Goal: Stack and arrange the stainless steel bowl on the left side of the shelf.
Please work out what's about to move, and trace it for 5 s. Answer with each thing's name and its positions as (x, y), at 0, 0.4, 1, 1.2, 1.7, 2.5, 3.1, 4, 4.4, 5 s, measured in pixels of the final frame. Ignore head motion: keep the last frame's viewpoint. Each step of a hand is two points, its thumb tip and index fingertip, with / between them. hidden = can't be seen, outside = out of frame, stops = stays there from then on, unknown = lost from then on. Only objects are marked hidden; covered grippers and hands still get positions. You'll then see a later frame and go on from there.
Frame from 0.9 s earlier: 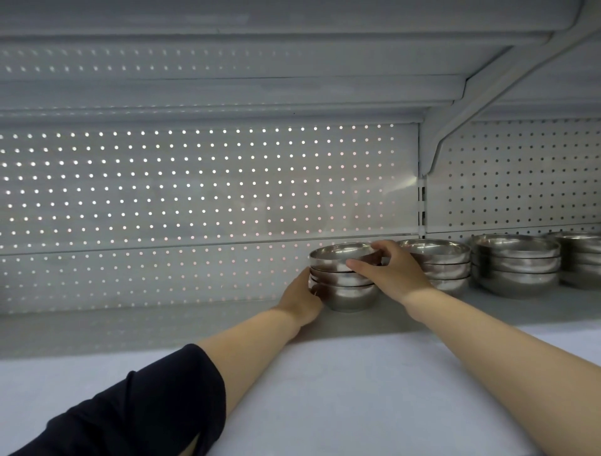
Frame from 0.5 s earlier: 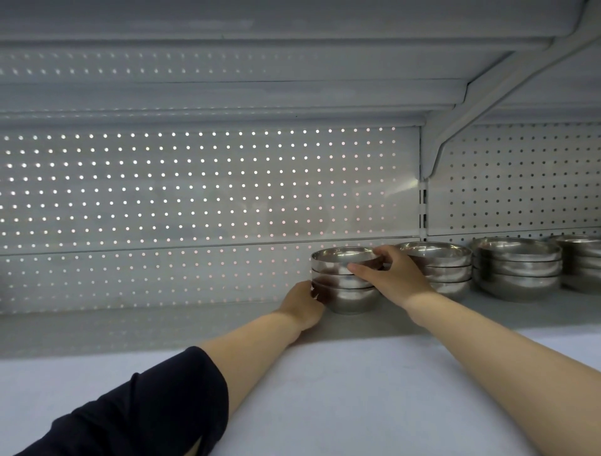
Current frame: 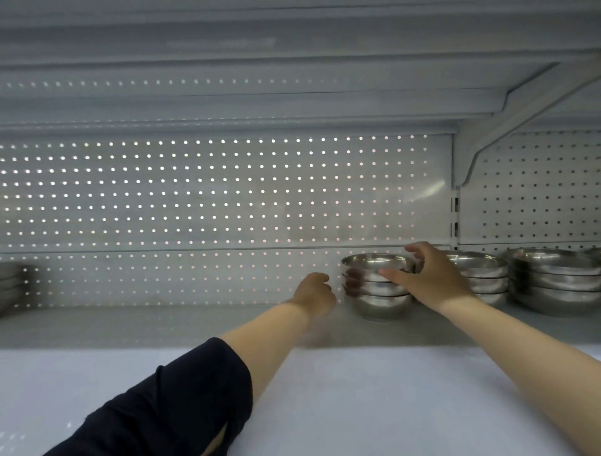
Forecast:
left hand: (328, 296)/(327, 281) (156, 283)/(174, 265) outside outside outside outside outside outside unknown
right hand: (378, 268)/(402, 245) (215, 249)/(240, 222) outside outside outside outside outside/(18, 253) outside unknown

